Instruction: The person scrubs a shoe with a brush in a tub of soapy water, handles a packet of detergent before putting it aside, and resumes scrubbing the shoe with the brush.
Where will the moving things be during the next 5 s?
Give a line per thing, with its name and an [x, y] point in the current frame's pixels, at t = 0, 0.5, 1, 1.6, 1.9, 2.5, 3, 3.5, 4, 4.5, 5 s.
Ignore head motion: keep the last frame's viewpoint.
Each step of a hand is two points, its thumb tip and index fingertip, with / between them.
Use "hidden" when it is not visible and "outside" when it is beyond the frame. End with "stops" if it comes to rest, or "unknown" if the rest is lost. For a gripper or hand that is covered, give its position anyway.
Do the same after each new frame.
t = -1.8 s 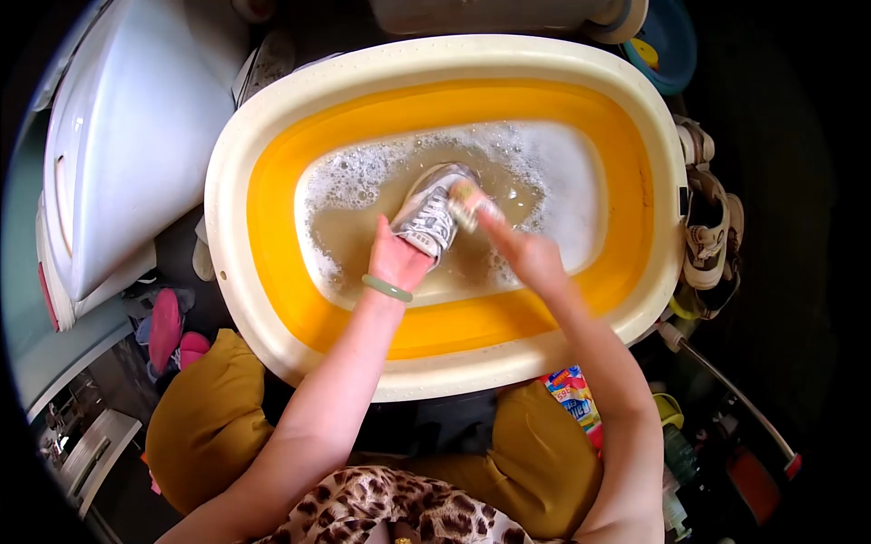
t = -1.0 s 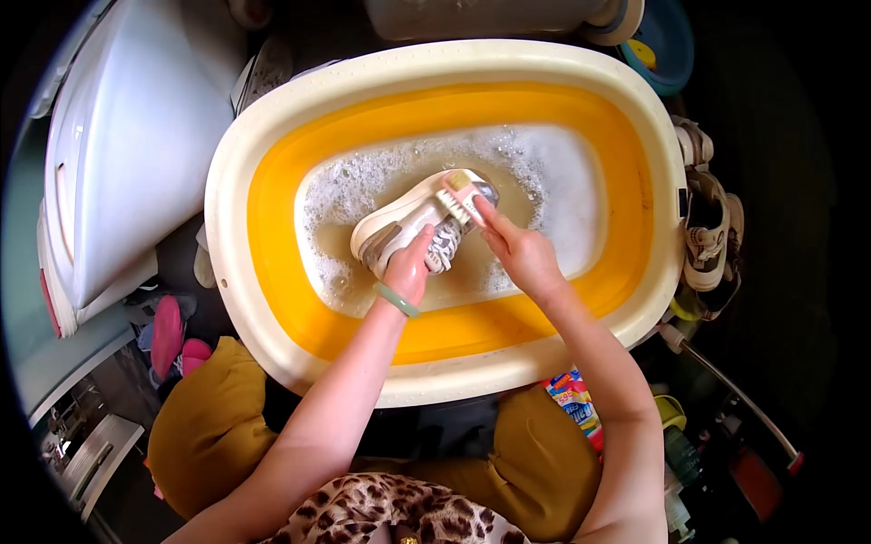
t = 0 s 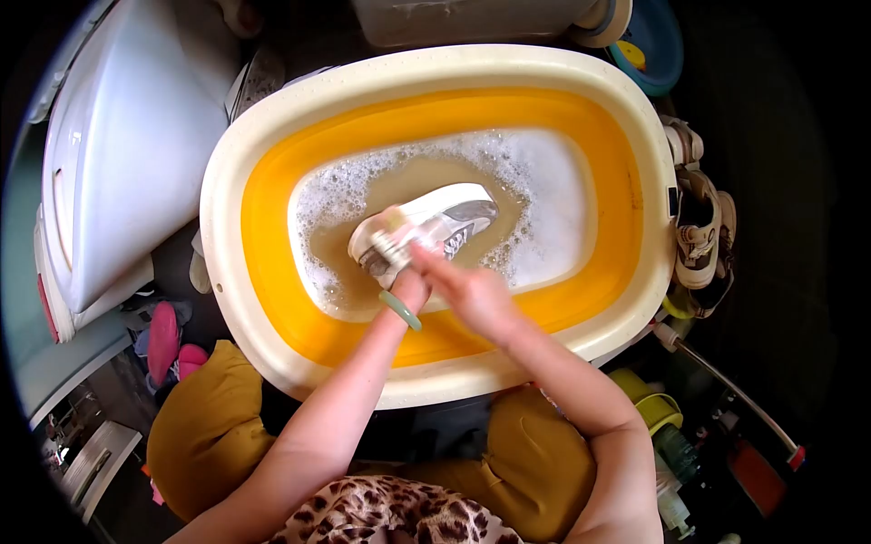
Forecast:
white and grey sneaker: [426, 228] [421, 232] [412, 224] [426, 226] [436, 234] [394, 339] [414, 263] [433, 265] [425, 240] [408, 238] [400, 233]
pink and white scrub brush: [401, 239] [476, 200] [478, 198] [457, 201] [409, 298] [361, 442] [382, 403] [544, 246] [399, 292] [336, 343] [506, 242]
left hand: [417, 220]/[429, 222] [437, 224]/[431, 206] [414, 201]/[430, 205] [375, 186]/[416, 171] [352, 195]/[402, 181] [200, 287]/[348, 251] [265, 216]/[350, 192] [335, 192]/[395, 172] [308, 169]/[360, 156] [292, 181]/[339, 169] [308, 168]/[358, 156]
right hand: [431, 262]/[408, 237] [481, 229]/[471, 203] [480, 219]/[476, 187] [473, 218]/[459, 185] [444, 312]/[414, 274] [384, 452]/[340, 434] [415, 409]/[374, 414] [523, 280]/[543, 219] [408, 330]/[382, 279] [400, 369]/[343, 337] [493, 274]/[486, 209]

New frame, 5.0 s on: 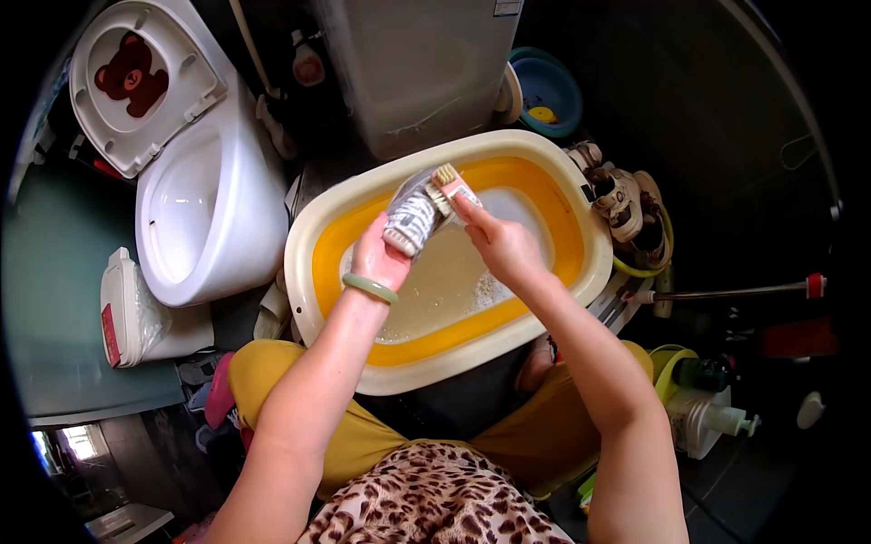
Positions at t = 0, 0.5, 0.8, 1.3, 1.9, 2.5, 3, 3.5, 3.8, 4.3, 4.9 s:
white and grey sneaker: [412, 218] [427, 215] [417, 217] [430, 209] [441, 260] [469, 272] [442, 296] [423, 280] [433, 285] [436, 292] [453, 257]
pink and white scrub brush: [455, 193] [420, 213] [461, 191] [425, 187] [450, 187] [441, 228] [442, 233] [423, 225] [428, 214] [429, 218] [439, 224]
left hand: [366, 191]/[387, 185] [368, 188]/[396, 184] [358, 182]/[405, 175] [388, 172]/[424, 163] [407, 213]/[415, 206] [444, 252]/[448, 240] [420, 250]/[431, 249] [409, 257]/[418, 236] [422, 258]/[429, 233] [413, 250]/[407, 252] [417, 232]/[412, 223]
right hand: [456, 212]/[441, 180] [430, 238]/[416, 204] [464, 212]/[455, 185] [432, 220]/[444, 187] [458, 212]/[462, 211] [452, 254]/[460, 247] [446, 258]/[453, 258] [421, 265]/[423, 256] [430, 239]/[430, 244] [428, 251]/[427, 261] [431, 263]/[436, 268]

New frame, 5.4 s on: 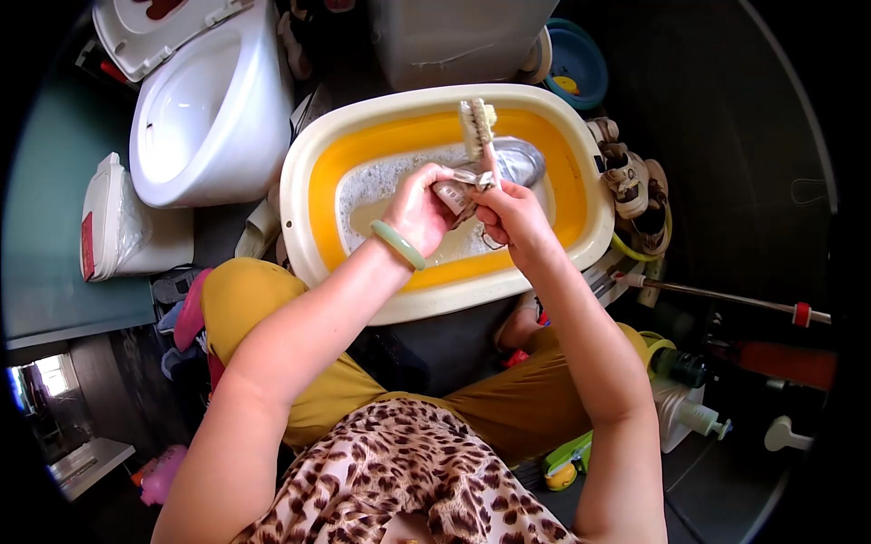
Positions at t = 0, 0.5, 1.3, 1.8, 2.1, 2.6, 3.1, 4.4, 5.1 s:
white and grey sneaker: [476, 182] [446, 169] [417, 181] [408, 185] [402, 187] [388, 180] [398, 176] [403, 170] [410, 184]
pink and white scrub brush: [483, 137] [465, 193] [419, 176] [417, 171] [397, 164] [397, 156] [406, 194] [394, 198] [423, 154]
left hand: [439, 151]/[452, 145] [411, 146]/[425, 144] [377, 174]/[391, 165] [371, 178]/[381, 169] [371, 176]/[385, 166] [353, 165]/[372, 153] [361, 176]/[381, 165] stops
right hand: [464, 170]/[465, 177] [471, 225]/[475, 184] [412, 202]/[412, 178] [411, 199]/[410, 175] [393, 185]/[389, 164] [394, 181]/[386, 158] [405, 220]/[403, 200] [397, 218]/[393, 194] [414, 174]/[413, 153]

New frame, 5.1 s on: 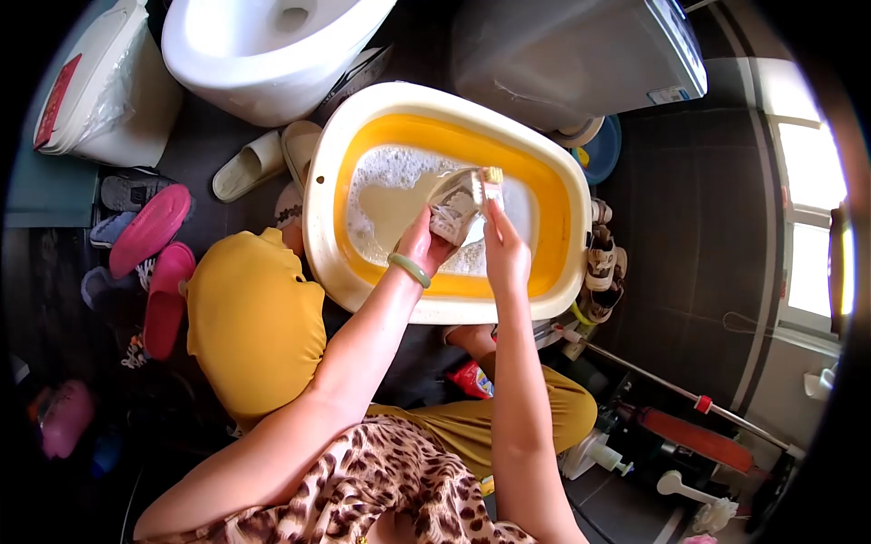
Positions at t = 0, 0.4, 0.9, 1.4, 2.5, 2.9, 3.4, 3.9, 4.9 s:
white and grey sneaker: [457, 207] [457, 193] [461, 210] [458, 209] [461, 217] [464, 221] [464, 215] [469, 211] [462, 225]
pink and white scrub brush: [491, 192] [512, 200] [499, 203] [482, 241] [503, 202] [491, 197] [507, 212] [470, 251] [490, 215]
left hand: [418, 176]/[441, 174] [419, 177]/[441, 174] [428, 177]/[446, 172] [431, 184]/[444, 182] [429, 188]/[447, 186] [433, 190]/[450, 186] [429, 188]/[446, 183] [429, 189]/[448, 186] [443, 197]/[460, 195]
right hand: [476, 205]/[481, 185] [495, 209]/[501, 188] [477, 222]/[484, 196] [470, 271]/[470, 243] [489, 210]/[495, 192] [480, 209]/[486, 189] [490, 229]/[499, 206] [465, 266]/[470, 241] [480, 225]/[481, 206]

